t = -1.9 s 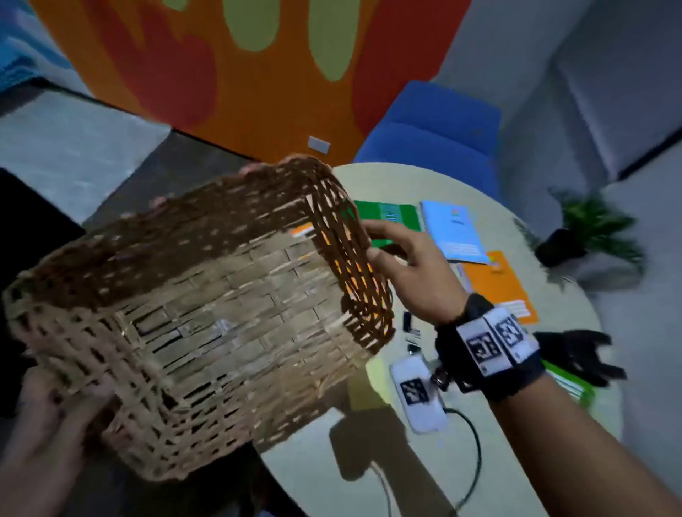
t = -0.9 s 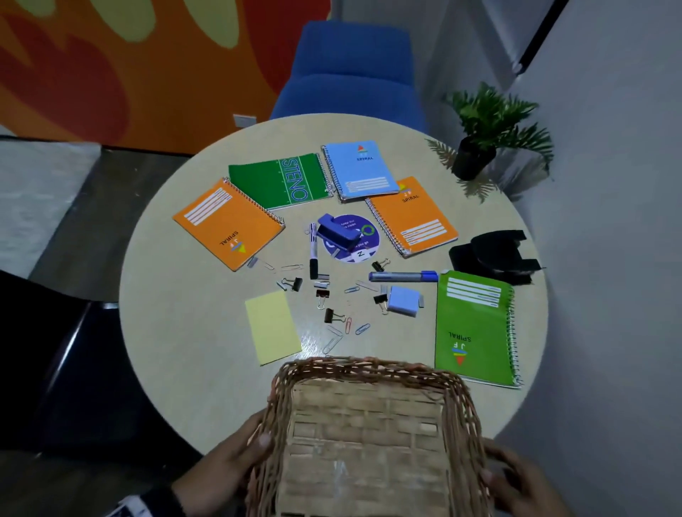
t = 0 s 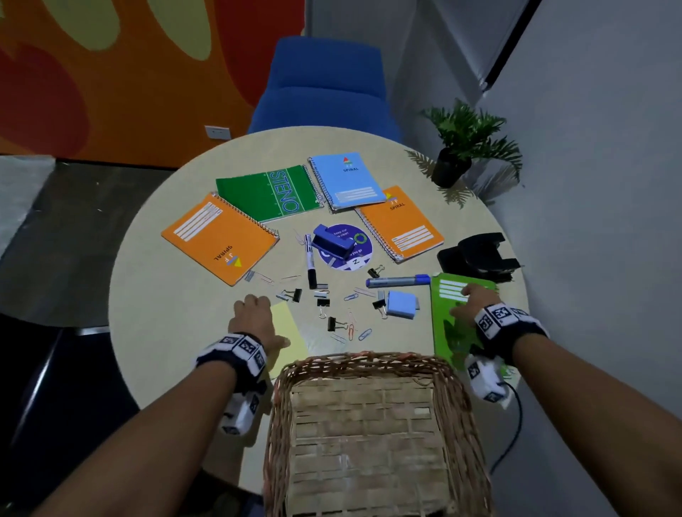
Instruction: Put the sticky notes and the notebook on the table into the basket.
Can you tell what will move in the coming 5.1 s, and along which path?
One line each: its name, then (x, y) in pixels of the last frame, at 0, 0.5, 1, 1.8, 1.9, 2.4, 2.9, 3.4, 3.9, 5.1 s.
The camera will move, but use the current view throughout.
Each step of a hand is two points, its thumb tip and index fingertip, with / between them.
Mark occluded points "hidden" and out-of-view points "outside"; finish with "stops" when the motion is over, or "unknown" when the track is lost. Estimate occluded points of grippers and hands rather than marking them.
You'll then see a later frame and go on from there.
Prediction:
yellow sticky note pad: (287, 333) (299, 333) (319, 451) (318, 414) stops
light green spiral notebook: (460, 320) (467, 320) (470, 326) (433, 433) (421, 436) (399, 432) (400, 416) (400, 416) (400, 416) hidden
orange spiral notebook: (220, 238) (220, 238) (220, 238) (220, 238) (220, 238) (220, 238) (220, 238) (220, 238) (215, 224) (397, 422)
left hand: (289, 343)/(263, 309) (285, 301)/(281, 308) (321, 402)/(330, 390) (370, 399)/(374, 409) (378, 409)/(386, 414) (363, 420)/(358, 408) (337, 328)/(329, 337) (196, 255)/(201, 265) (188, 244)/(191, 250) (372, 422)/(366, 379)
right hand: (452, 313)/(463, 294) (465, 342)/(488, 353) (496, 347)/(499, 343) (478, 454)/(483, 434) (465, 460)/(471, 443) (433, 437)/(435, 406) (380, 324)/(371, 306) (254, 224)/(261, 219) (246, 219)/(241, 213) (429, 457)/(444, 397)

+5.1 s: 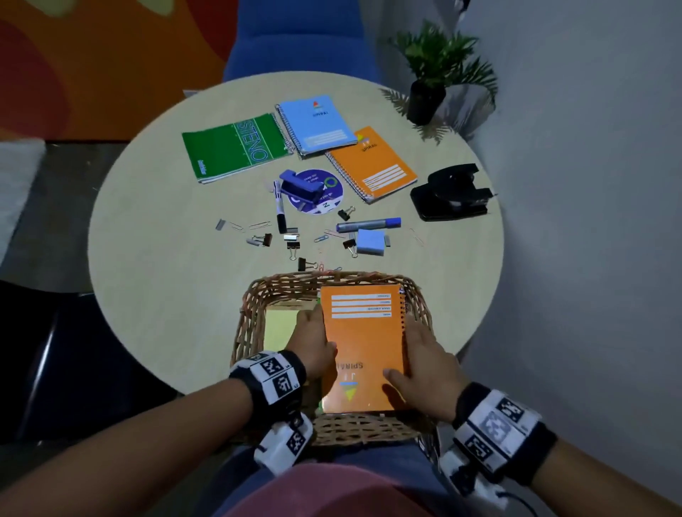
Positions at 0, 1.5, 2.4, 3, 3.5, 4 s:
orange spiral notebook: (363, 346) (350, 335) (350, 335) hidden hidden hidden
orange spiral notebook: (372, 164) (362, 164) (411, 311) (364, 353) (349, 369) (333, 386)
dark green steno notebook: (237, 147) (237, 147) hidden hidden (375, 321) (386, 346)
left hand: (334, 344)/(331, 308) (355, 174)/(353, 177) unknown
right hand: (383, 367)/(402, 317) (385, 179)/(387, 180) (442, 334)/(448, 313) (396, 371)/(400, 354) (456, 290)/(437, 284) (431, 326)/(423, 295)

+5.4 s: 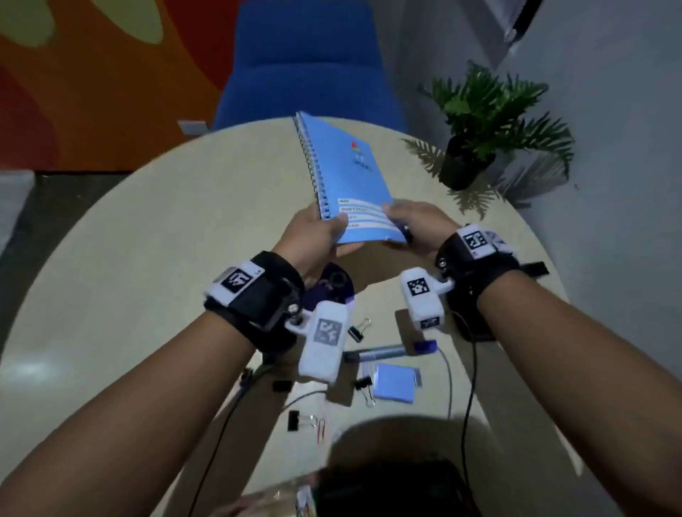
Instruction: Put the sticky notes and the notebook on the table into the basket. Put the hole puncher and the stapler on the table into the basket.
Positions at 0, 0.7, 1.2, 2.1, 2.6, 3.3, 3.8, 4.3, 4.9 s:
light blue spiral notebook: (348, 183) outside outside outside stops
black hole puncher: (485, 314) (485, 314) (485, 314) (515, 327) outside outside outside stops
dark blue stapler: (296, 298) (296, 298) (296, 298) (301, 304) (309, 313) outside outside outside outside
left hand: (345, 220)/(354, 209) outside outside (270, 317)/(280, 277) (321, 317)/(296, 297) outside outside outside outside/(119, 503)
right hand: (379, 207)/(377, 218) outside outside (509, 324)/(507, 332) outside outside outside outside (406, 406)/(387, 367)

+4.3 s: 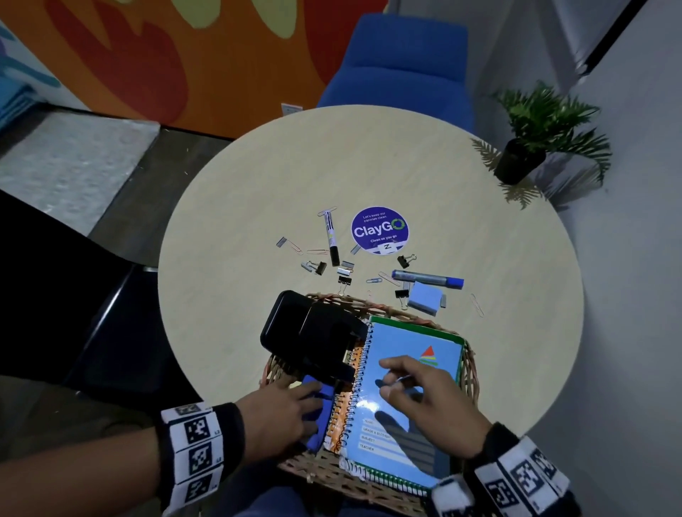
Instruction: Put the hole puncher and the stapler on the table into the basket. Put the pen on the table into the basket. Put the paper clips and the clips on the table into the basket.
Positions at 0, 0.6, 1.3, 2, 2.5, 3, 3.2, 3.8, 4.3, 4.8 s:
small light blue stapler: (425, 297) (417, 294) (359, 338) (281, 395) stops
black-capped white marker: (331, 239) (331, 239) (331, 239) (345, 246) (370, 329) (356, 387) (354, 408) stops
blue-capped grey marker: (427, 279) (427, 279) (427, 279) (425, 280) (431, 295) (365, 382) (351, 406) stops
black binder clip: (402, 294) (402, 294) (402, 294) (402, 294) (402, 294) (402, 294) (402, 294) (398, 293) (404, 278) (450, 353)
left hand: (277, 445)/(297, 431) (279, 252)/(282, 252) (308, 235)/(305, 235) (337, 236)/(333, 226) (362, 351)/(354, 353) (354, 406)/(342, 399) (336, 388)/(323, 384) (319, 275)/(325, 267) (351, 258)/(354, 251) (410, 382)/(413, 376)
right hand: (382, 388)/(376, 365) (431, 307)/(422, 282) (272, 428)/(282, 430) (445, 285)/(442, 272) (425, 305)/(432, 308) (362, 417)/(363, 428) (388, 375)/(392, 376) (391, 301)/(401, 287) (401, 287)/(400, 274) (455, 370)/(442, 350)

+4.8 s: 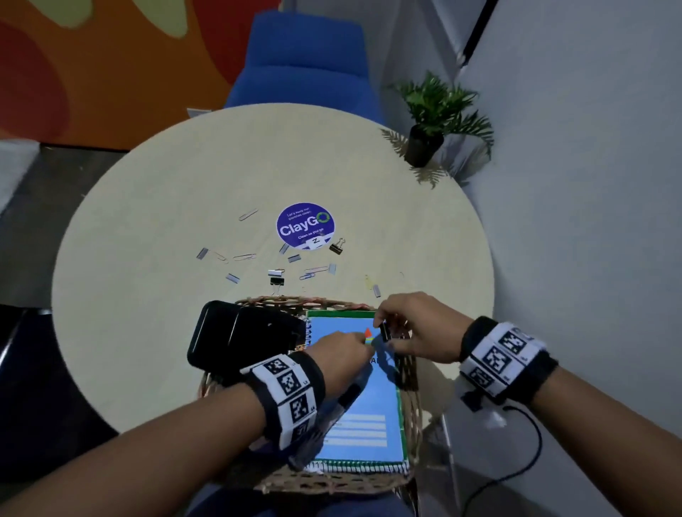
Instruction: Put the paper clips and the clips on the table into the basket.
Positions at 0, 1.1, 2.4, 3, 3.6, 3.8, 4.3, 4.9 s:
black binder clip: (385, 330) (360, 373) stops
black binder clip: (337, 247) (337, 247) (382, 332) (369, 388) stops
pink paper clip: (406, 281) (406, 281) (406, 281) (406, 281) (400, 285) (399, 286) (388, 347) (371, 368)
yellow paper clip: (369, 281) (369, 281) (369, 281) (369, 281) (373, 271) (375, 268) (378, 259) (347, 378)
left hand: (353, 367)/(356, 360) (235, 260)/(237, 253) (261, 273)/(261, 275) (336, 349)/(346, 356) (364, 273)/(368, 272) (369, 271)/(368, 275) (371, 263)/(373, 265) (328, 360)/(340, 371)
right hand: (390, 345)/(377, 329) (360, 268)/(350, 255) (372, 343)/(365, 334) (422, 326)/(413, 309) (408, 287)/(416, 285) (414, 289)/(411, 292) (410, 343)/(401, 348) (376, 292)/(388, 279)

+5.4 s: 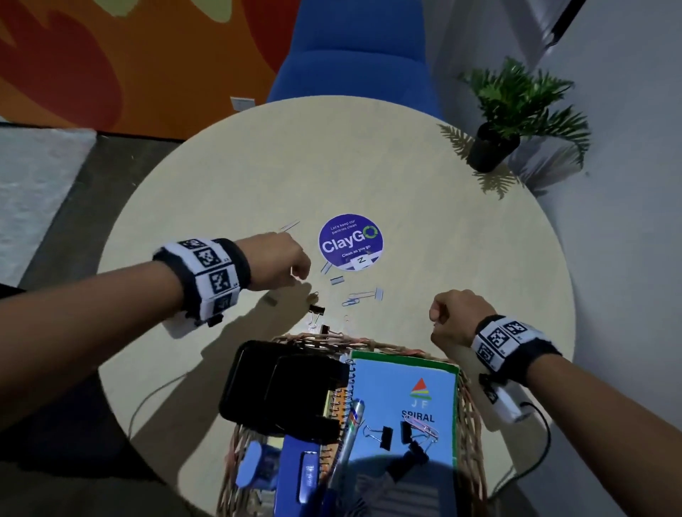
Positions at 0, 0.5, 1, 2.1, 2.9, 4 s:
black binder clip: (317, 310) (315, 307) (351, 345) hidden hidden (383, 427)
left hand: (295, 278)/(303, 276) (311, 306)/(323, 309) (349, 347)/(363, 338) (294, 342)/(288, 353) (324, 335)/(328, 336) (228, 258)/(226, 248)
right hand: (441, 328)/(436, 324) (436, 402)/(429, 403) (441, 406)/(430, 394) (370, 338)/(368, 343) (451, 435)/(452, 447) (390, 294)/(383, 278)

